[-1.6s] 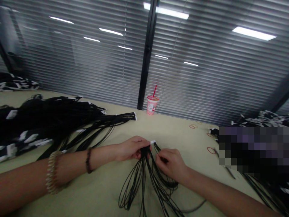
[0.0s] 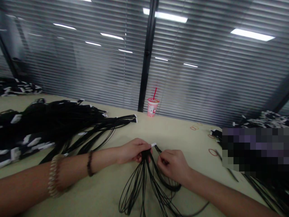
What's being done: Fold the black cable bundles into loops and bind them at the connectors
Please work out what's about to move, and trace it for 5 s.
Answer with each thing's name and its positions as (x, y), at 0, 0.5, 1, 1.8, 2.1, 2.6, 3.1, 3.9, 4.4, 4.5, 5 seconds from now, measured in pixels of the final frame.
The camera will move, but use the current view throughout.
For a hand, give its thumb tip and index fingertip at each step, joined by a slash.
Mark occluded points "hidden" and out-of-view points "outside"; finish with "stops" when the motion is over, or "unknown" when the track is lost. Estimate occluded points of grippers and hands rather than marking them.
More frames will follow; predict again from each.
black cable bundle with white connectors: (147, 174) (147, 179) (147, 175) (146, 168) (147, 169) (148, 171) (151, 171) (153, 175) (153, 175) (153, 175) (149, 176)
left hand: (152, 145)/(152, 153) (155, 150)/(152, 161) (153, 145)/(154, 153) (149, 137)/(153, 142) (150, 139)/(153, 144) (152, 142)/(154, 149) (151, 142)/(154, 147) (154, 149)/(155, 154) (153, 148)/(156, 155) (153, 148)/(155, 156) (151, 145)/(153, 153)
right hand: (161, 158)/(163, 163) (157, 156)/(157, 159) (160, 159)/(160, 160) (163, 153)/(164, 154) (163, 160)/(161, 158) (161, 158)/(159, 160) (156, 161)/(155, 166) (155, 161)/(154, 166) (159, 163)/(156, 163) (161, 164)/(155, 160) (211, 107)/(204, 106)

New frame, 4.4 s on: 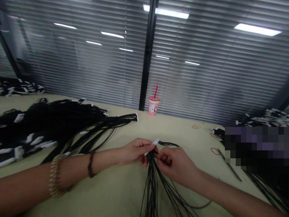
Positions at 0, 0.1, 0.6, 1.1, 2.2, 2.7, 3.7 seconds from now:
black cable bundle with white connectors: (154, 174) (154, 173) (151, 175) (146, 170) (146, 172) (146, 172) (147, 175)
left hand: (154, 147)/(157, 154) (155, 147)/(156, 155) (153, 144)/(154, 151) (153, 140)/(152, 147) (154, 141)/(152, 149) (153, 141)/(153, 150) (155, 144)/(154, 155)
right hand: (160, 162)/(158, 162) (163, 163)/(157, 158) (215, 105)/(207, 104) (161, 147)/(161, 154) (159, 157)/(163, 165) (159, 155)/(162, 164) (159, 154)/(159, 161)

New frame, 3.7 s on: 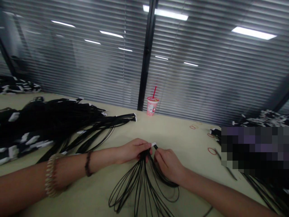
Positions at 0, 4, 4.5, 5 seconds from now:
black cable bundle with white connectors: (144, 175) (145, 168) (145, 169) (142, 170)

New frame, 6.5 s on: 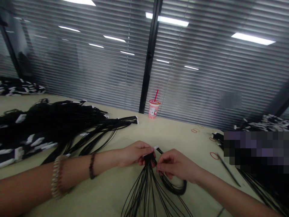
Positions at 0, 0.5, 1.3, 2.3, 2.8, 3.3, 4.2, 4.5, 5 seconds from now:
black cable bundle with white connectors: (151, 178) (151, 177) (150, 176) (146, 177) (146, 177) (146, 177) (145, 178) (145, 176) (146, 175)
right hand: (157, 167)/(159, 172) (160, 166)/(159, 169) (244, 105)/(235, 107) (161, 158)/(162, 164) (161, 157)/(162, 164) (162, 157)/(163, 162) (159, 157)/(160, 162) (162, 157)/(162, 158) (159, 167)/(158, 169)

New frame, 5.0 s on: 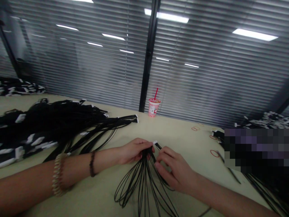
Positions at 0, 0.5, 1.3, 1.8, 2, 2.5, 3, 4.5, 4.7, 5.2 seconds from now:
right hand: (159, 165)/(158, 167) (160, 166)/(163, 167) (176, 170)/(172, 170) (167, 190)/(166, 191) (165, 185)/(168, 189) (165, 199)/(165, 198) (168, 187)/(171, 187) (152, 160)/(156, 174) (151, 163)/(156, 177) (154, 159)/(156, 173)

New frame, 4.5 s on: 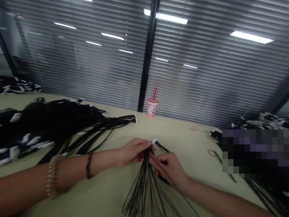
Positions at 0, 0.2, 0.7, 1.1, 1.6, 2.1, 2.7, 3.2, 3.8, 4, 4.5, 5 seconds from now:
black cable bundle with white connectors: (147, 172) (147, 173) (148, 173) (149, 171) (153, 172) (153, 173) (150, 173) (148, 172) (144, 172) stops
right hand: (150, 160)/(154, 174) (149, 162)/(154, 176) (152, 158)/(154, 173) (152, 158)/(152, 172) (153, 156)/(153, 167) (154, 159)/(152, 166) (161, 165)/(157, 163) (219, 115)/(212, 117) (162, 147)/(163, 155) (158, 159)/(160, 167) stops

